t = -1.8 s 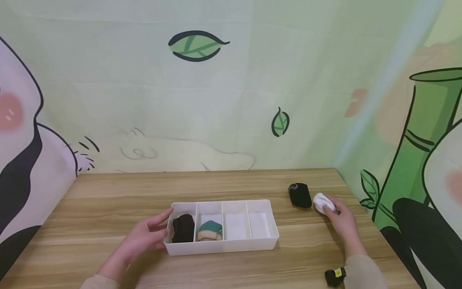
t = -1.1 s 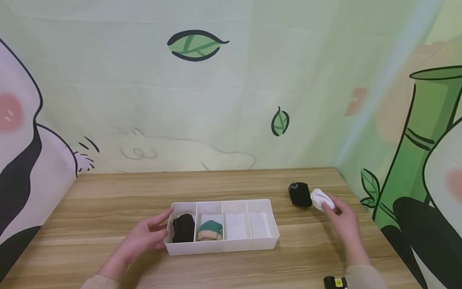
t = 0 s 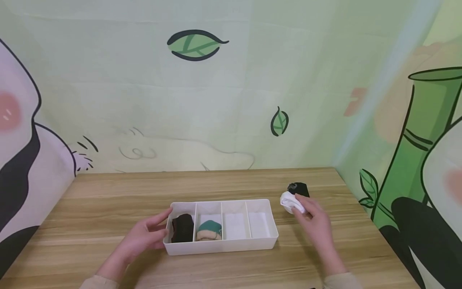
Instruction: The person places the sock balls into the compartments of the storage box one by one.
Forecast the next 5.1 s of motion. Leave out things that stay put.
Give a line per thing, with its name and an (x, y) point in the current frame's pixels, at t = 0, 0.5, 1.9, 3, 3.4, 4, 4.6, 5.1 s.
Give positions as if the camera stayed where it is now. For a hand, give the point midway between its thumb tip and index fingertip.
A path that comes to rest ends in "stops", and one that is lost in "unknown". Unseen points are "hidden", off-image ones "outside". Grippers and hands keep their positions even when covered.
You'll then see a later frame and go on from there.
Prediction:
white sock ball: (292, 202) (275, 205) (237, 212) (236, 229) stops
right hand: (287, 198) (271, 201) (236, 205) (259, 198) (278, 195) (286, 191) stops

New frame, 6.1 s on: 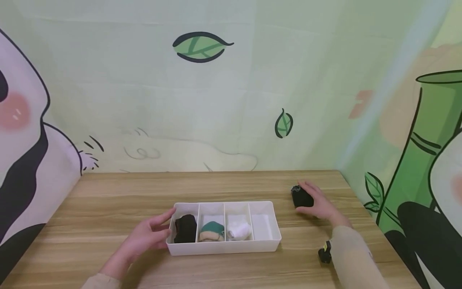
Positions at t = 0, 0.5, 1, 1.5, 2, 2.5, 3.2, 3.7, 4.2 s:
black sock ball with gray pattern: (302, 197) (302, 199) (301, 202) (301, 203) (299, 202) (292, 205) (280, 209) (274, 215) (270, 218)
right hand: (290, 192) (290, 194) (289, 196) (289, 197) (288, 197) (282, 199) (271, 204) (265, 209) (261, 212)

